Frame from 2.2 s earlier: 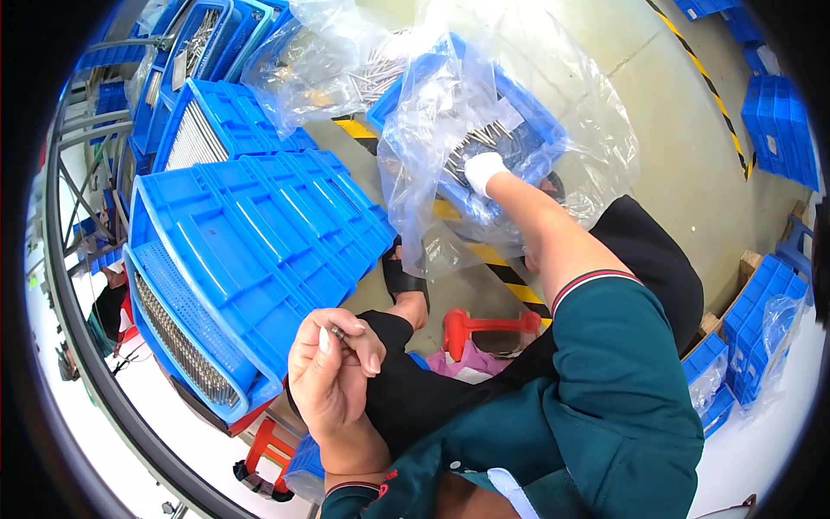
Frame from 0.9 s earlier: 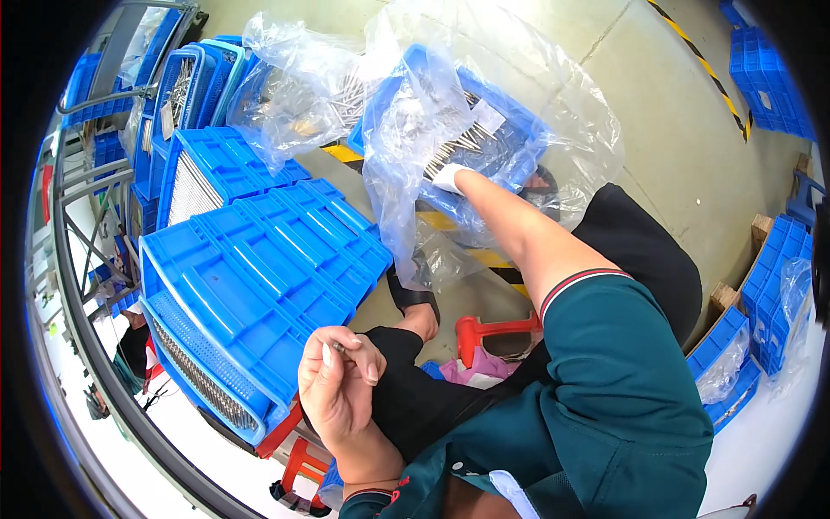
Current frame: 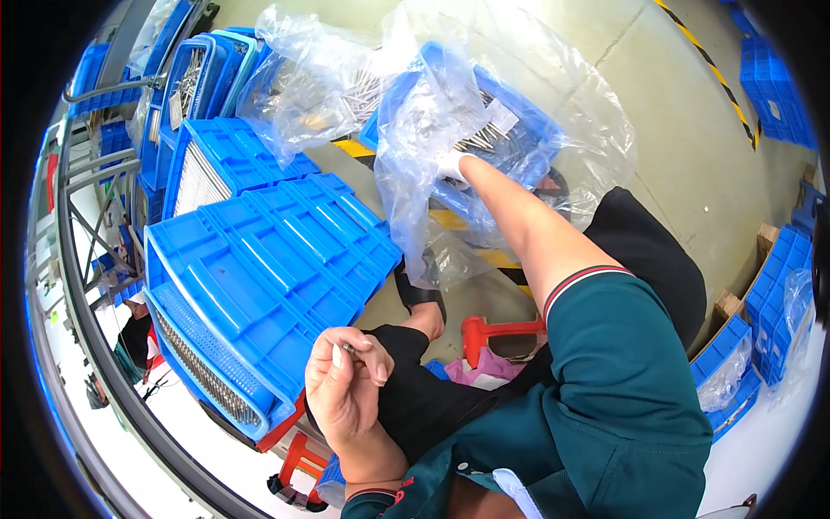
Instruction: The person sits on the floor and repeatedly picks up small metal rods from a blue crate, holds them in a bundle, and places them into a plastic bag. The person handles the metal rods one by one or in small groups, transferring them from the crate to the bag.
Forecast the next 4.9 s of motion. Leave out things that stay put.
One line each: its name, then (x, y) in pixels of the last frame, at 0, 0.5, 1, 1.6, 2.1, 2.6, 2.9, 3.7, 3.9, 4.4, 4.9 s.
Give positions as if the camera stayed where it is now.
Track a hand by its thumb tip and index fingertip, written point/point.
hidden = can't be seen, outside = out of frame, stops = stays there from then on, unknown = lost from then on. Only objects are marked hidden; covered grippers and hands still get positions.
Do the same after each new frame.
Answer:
bundle of short metal rods: hidden hidden (476, 141) (479, 144) (436, 235) (373, 358) (354, 346) (348, 348) (353, 328) (372, 381) (370, 387)
small metal gauge pin: (349, 349) (345, 355) (349, 368) (340, 376) (352, 362) (344, 369) (331, 371) (338, 371) (343, 361) (338, 380) (350, 376)
left hand: (335, 349)/(362, 344) (329, 355)/(356, 349) (332, 371)/(361, 361) (327, 378)/(354, 367) (323, 361)/(347, 351) (320, 374)/(335, 359) (313, 371)/(331, 366) (325, 378)/(336, 360) (329, 368)/(336, 350) (320, 382)/(335, 373) (339, 381)/(346, 369)
right hand: (440, 175)/(439, 178) (427, 150)/(426, 145) (482, 173)/(481, 171) (482, 157)/(485, 154) (450, 241)/(462, 246) (378, 383)/(394, 352) (362, 370)/(379, 337) (359, 369)/(374, 341) (362, 352)/(379, 319) (374, 403)/(401, 381) (377, 410)/(399, 385)

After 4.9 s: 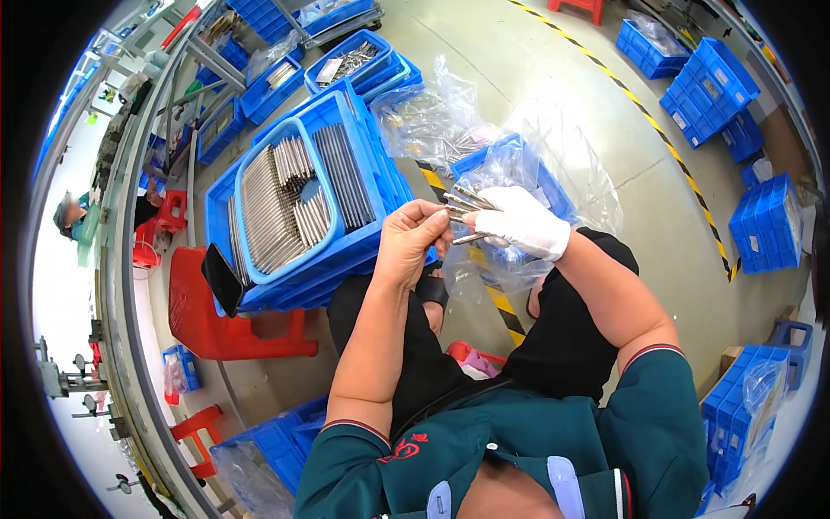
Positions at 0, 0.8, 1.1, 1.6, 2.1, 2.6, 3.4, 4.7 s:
bundle of short metal rods: (471, 209) (467, 218) (466, 219) (471, 231) (474, 233) (470, 247) (468, 254) (464, 221)
left hand: (443, 211)/(444, 214) (446, 215)/(443, 219) (444, 213)/(441, 215) (446, 215)/(448, 216) (440, 211)/(443, 212) (453, 224)/(450, 223) (473, 211)/(480, 223) (449, 181)/(444, 191)
right hand: (471, 220)/(478, 229) (467, 228)/(477, 228) (467, 228)/(475, 228) (473, 232)/(485, 246) (473, 237)/(483, 247) (471, 252)/(481, 254) (455, 262)/(460, 271) (462, 212)/(466, 229)

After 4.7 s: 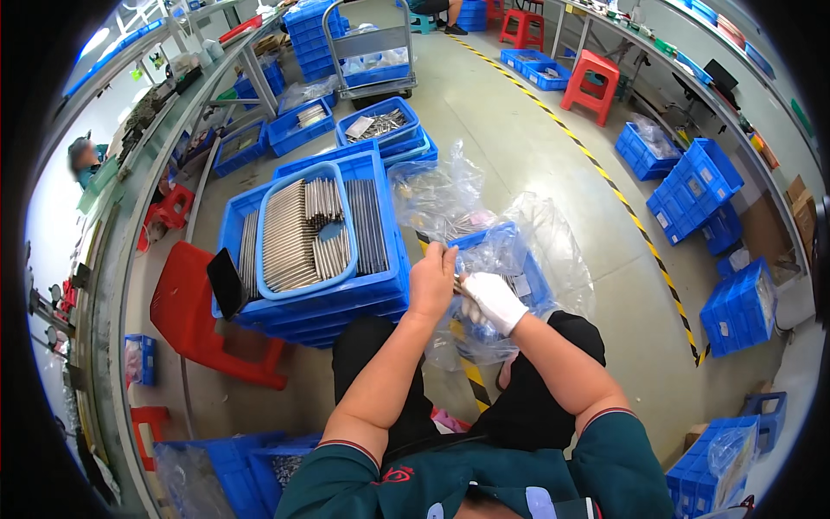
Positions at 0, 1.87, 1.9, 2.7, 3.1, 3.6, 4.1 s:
bundle of short metal rods: (462, 287) (482, 267) (481, 267) (476, 272) (471, 274) (480, 273) (467, 278)
left hand: (456, 250)/(449, 259) (452, 263)/(461, 265) (452, 264)/(462, 265) (448, 264)/(453, 269) (447, 266)/(452, 272) (444, 263)/(444, 267) (456, 274)/(453, 278)
right hand: (463, 278)/(462, 294) (482, 276)/(489, 277) (482, 276)/(489, 276) (477, 281)/(482, 284) (474, 284)/(481, 286) (482, 276)/(484, 291) (468, 286)/(477, 289)

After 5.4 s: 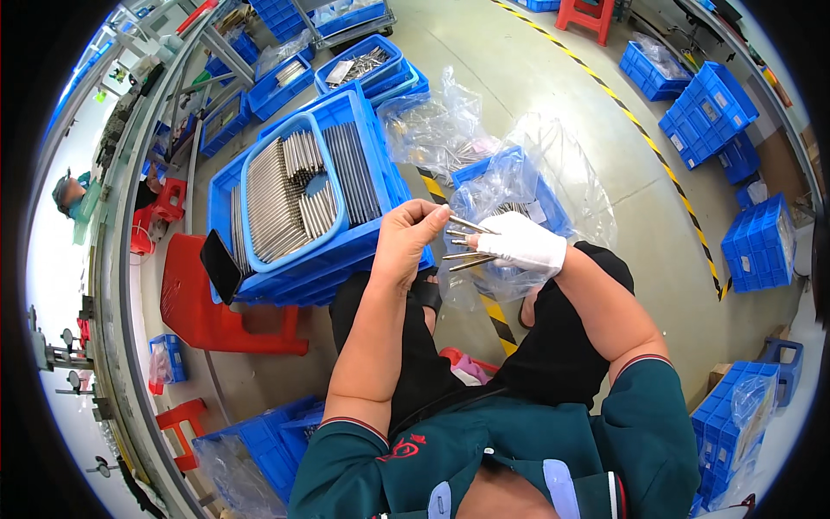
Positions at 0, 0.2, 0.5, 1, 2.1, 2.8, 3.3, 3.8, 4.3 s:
bundle of short metal rods: (471, 244) (470, 246) (477, 234) (473, 261) (318, 213) stops
left hand: (445, 209)/(446, 216) (451, 214)/(451, 219) (438, 202)/(442, 206) (468, 209)/(477, 219) (471, 204)/(477, 223) (475, 204)/(480, 223) stops
right hand: (470, 243)/(489, 255) (468, 245)/(486, 255) (484, 233)/(496, 246) (460, 272)/(456, 264) (328, 201)/(328, 207) (320, 171)/(311, 180) (327, 179)/(331, 180) (318, 159)/(314, 163) (332, 175)/(334, 177)

